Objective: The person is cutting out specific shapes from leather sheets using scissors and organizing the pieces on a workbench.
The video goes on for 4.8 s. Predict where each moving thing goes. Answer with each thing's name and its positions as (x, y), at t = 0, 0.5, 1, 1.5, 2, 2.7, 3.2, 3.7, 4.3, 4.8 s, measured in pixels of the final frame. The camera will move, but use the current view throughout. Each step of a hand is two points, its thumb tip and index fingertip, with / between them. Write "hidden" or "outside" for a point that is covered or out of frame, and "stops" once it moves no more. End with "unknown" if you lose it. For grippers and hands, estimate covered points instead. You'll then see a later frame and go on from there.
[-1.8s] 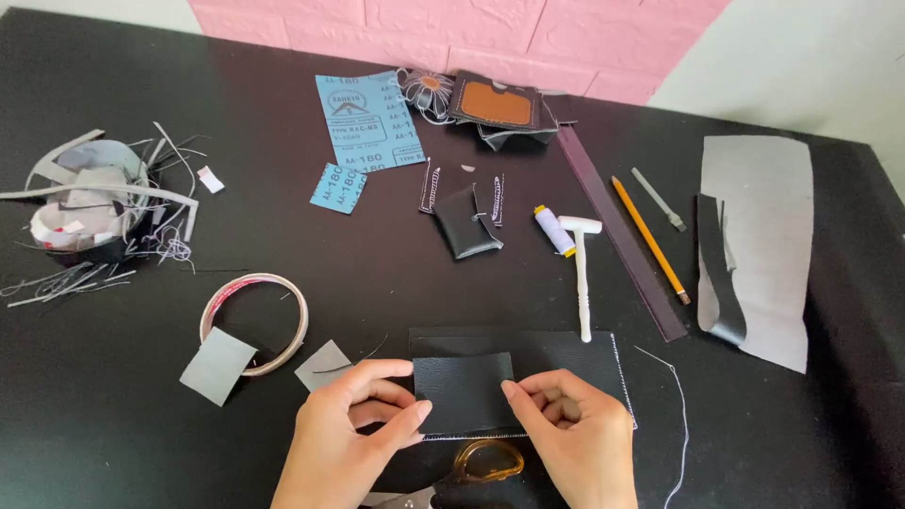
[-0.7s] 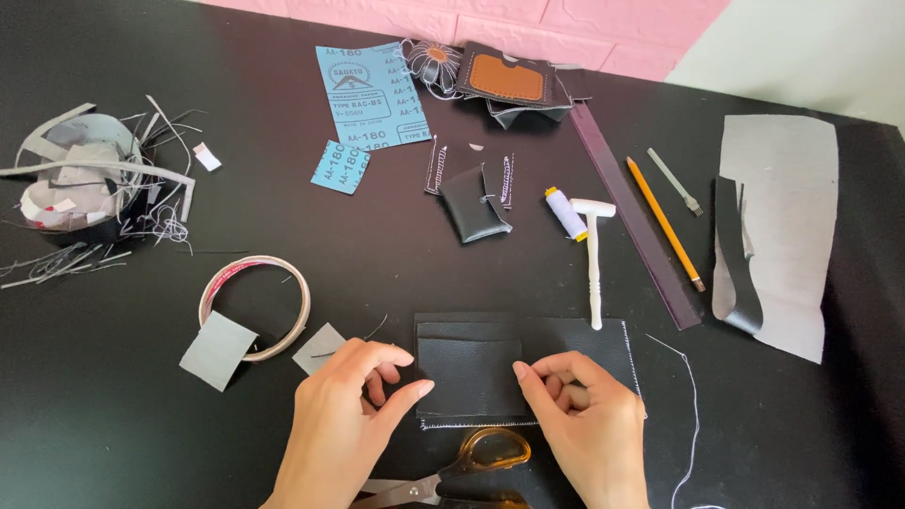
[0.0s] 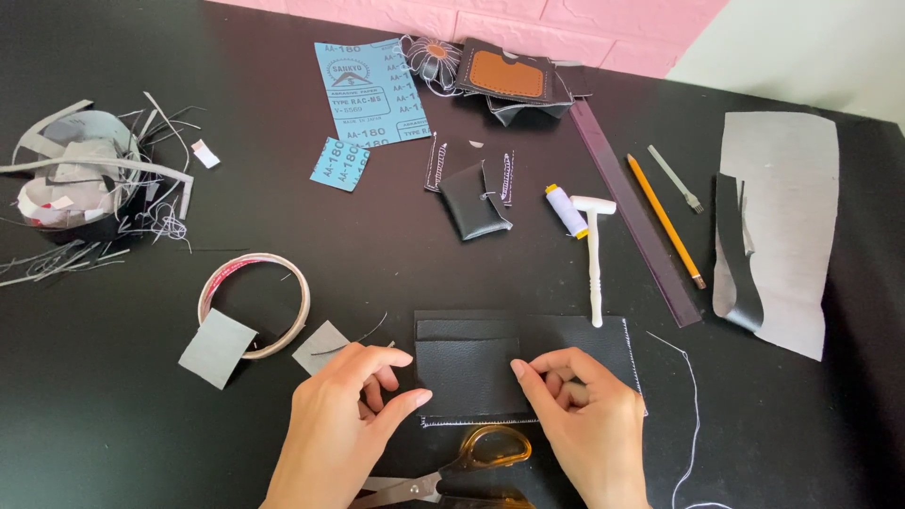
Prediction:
left hand: (421, 396)/(409, 369) (421, 395)/(413, 366) (421, 395)/(416, 363) (420, 395)/(416, 359) (419, 395)/(417, 358) (421, 395)/(420, 350) (422, 397)/(421, 356) (422, 396)/(422, 356) (410, 402)/(425, 374) (426, 415)/(428, 372)
right hand: (519, 369)/(532, 387) (518, 369)/(530, 387) (519, 369)/(530, 387) (520, 370)/(531, 386) (521, 371)/(529, 385) (519, 370)/(529, 386) (520, 371)/(528, 385) (521, 371)/(531, 387) (513, 376)/(525, 370) (524, 369)/(525, 371)

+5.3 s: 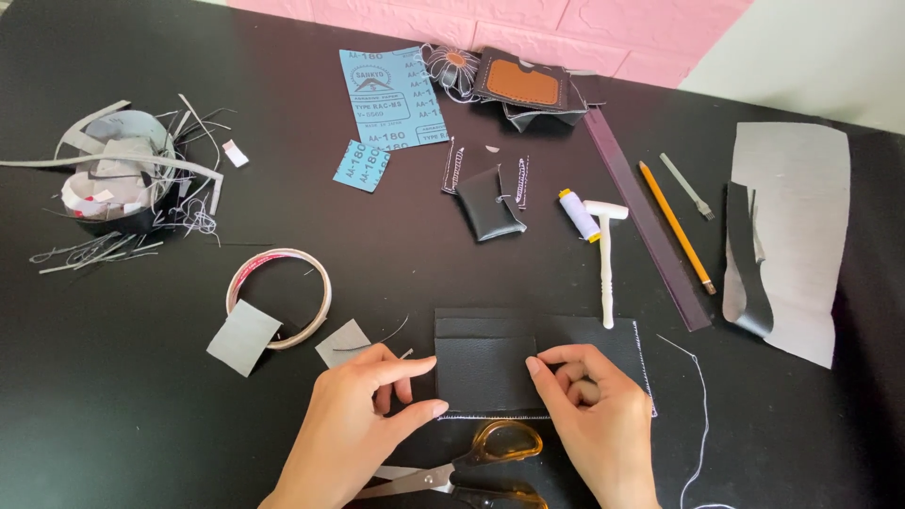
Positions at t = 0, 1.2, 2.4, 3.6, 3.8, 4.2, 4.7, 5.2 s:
right hand: (535, 368)/(540, 371) (537, 366)/(541, 376) (536, 366)/(542, 372) (537, 366)/(542, 374) (536, 364)/(542, 374) (537, 364)/(543, 374) (536, 364)/(543, 372) (567, 379)/(548, 344)

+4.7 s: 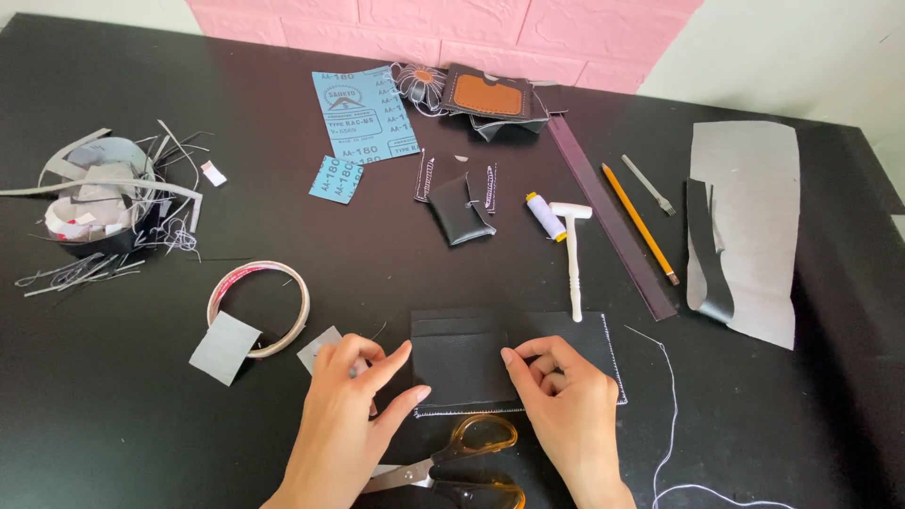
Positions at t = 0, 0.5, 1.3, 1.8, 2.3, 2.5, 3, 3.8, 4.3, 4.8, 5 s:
small black leather rectangle: (462, 370) (465, 370) (468, 367) (760, 327) (547, 375) (544, 383) (538, 392) (541, 351) (533, 351) (530, 353) (534, 363)
stack of black leather pocket pieces: (461, 355) (461, 355) (466, 356) (755, 315) (556, 362) (554, 366) (548, 367) (564, 340) (553, 342) (552, 345) (555, 356)
black leather panel with white stitching: (518, 361) (518, 361) (518, 361) (524, 359) (490, 368) (487, 366) (493, 378) stops
left hand: (419, 392)/(414, 349) (424, 392)/(416, 356) (424, 391)/(418, 358) (455, 415)/(488, 385) (425, 402)/(461, 372) (496, 415)/(498, 379) (511, 415)/(507, 369) (520, 360)/(514, 332) (507, 362)/(511, 338) (501, 358)/(510, 344) (508, 367)/(517, 351)
right hand: (507, 358)/(514, 365) (532, 368)/(517, 338) (512, 367)/(510, 358) (786, 364)/(784, 348) (609, 370)/(599, 362) (602, 370)/(592, 372) (594, 366)/(583, 368) (617, 358)/(609, 347) (611, 365)/(607, 343) (600, 371)/(602, 353) (603, 372)/(601, 368)

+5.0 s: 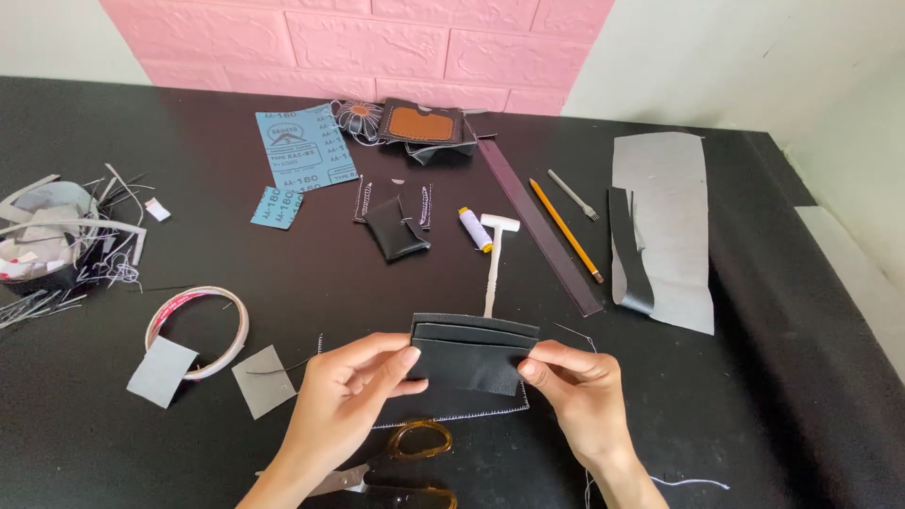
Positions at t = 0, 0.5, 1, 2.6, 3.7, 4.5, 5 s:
small black leather rectangle: (470, 366) (464, 368) (579, 313) (121, 262) stops
stack of black leather pocket pieces: (471, 352) (464, 353) (442, 339) hidden (481, 469) (200, 485) outside
left hand: (413, 361)/(428, 348) (417, 352)/(434, 351) (392, 337)/(411, 338) unknown
right hand: (521, 365)/(519, 362) (517, 360)/(511, 341) (602, 321)/(598, 326) (197, 364)/(195, 345) (537, 465)/(517, 450) (626, 319)/(679, 271) (268, 430)/(252, 354)

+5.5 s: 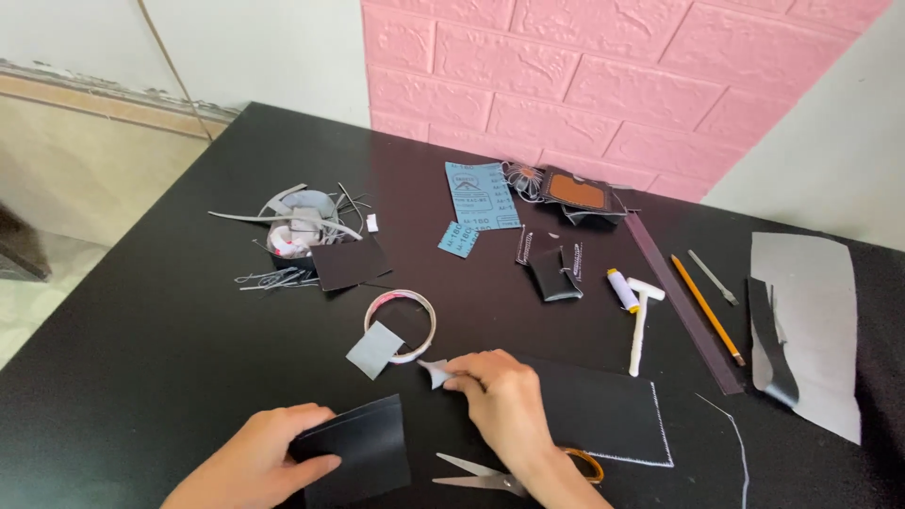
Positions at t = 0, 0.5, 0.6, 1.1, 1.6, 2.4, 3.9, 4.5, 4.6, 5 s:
small black leather rectangle: (352, 263) (352, 263) (352, 263) (352, 263) (352, 263) (306, 173) (470, 272) (470, 272) (470, 272) (495, 266)
grey leather square: (375, 349) (377, 347) (369, 348) (354, 336) (303, 308) (319, 301) (319, 301) hidden hidden hidden
grey leather square: (437, 373) (436, 301) (433, 303) (374, 331) (298, 332) (290, 319) stops
roll of tape: (400, 325) (400, 325) (400, 325) (400, 325) (402, 329) (434, 267) (387, 337) stops
left hand: (338, 462)/(345, 450) (378, 367)/(345, 352) (367, 362)/(343, 364) (354, 338)/(377, 335) (321, 280)/(282, 293) (301, 229)/(304, 253) (455, 246)/(420, 263) (461, 229)/(464, 218) (471, 220)/(471, 208) (462, 224)/(465, 219)
right hand: (455, 375)/(448, 369) (443, 318)/(439, 313) (443, 321)/(438, 313) (386, 352)/(374, 343) (418, 342)/(419, 325) (444, 300)/(428, 305) (556, 370)/(555, 348) (512, 349)/(512, 315) (480, 321)/(483, 279) (478, 300)/(492, 266)

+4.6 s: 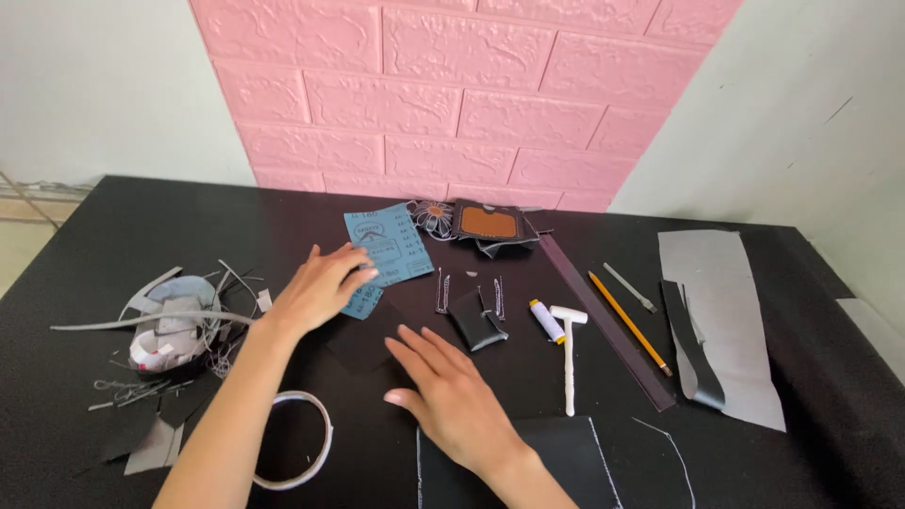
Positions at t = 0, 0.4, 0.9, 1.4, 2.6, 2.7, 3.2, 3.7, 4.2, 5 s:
small black leather rectangle: (365, 344) (406, 322) (399, 330) stops
large black leather sheet with grey backing: (721, 325) (721, 325) (721, 325) (721, 325) hidden hidden hidden (758, 497) outside outside
folded black leather strip: (689, 346) (689, 346) (689, 346) (689, 346) hidden hidden hidden (872, 361) hidden hidden
left hand: (373, 274)/(374, 258) (364, 280)/(370, 272) (342, 290)/(341, 288) (364, 275)/(351, 268) outside unknown
right hand: (391, 398)/(389, 346) (391, 366)/(403, 323) (435, 404)/(433, 353) (678, 435)/(679, 402) unknown

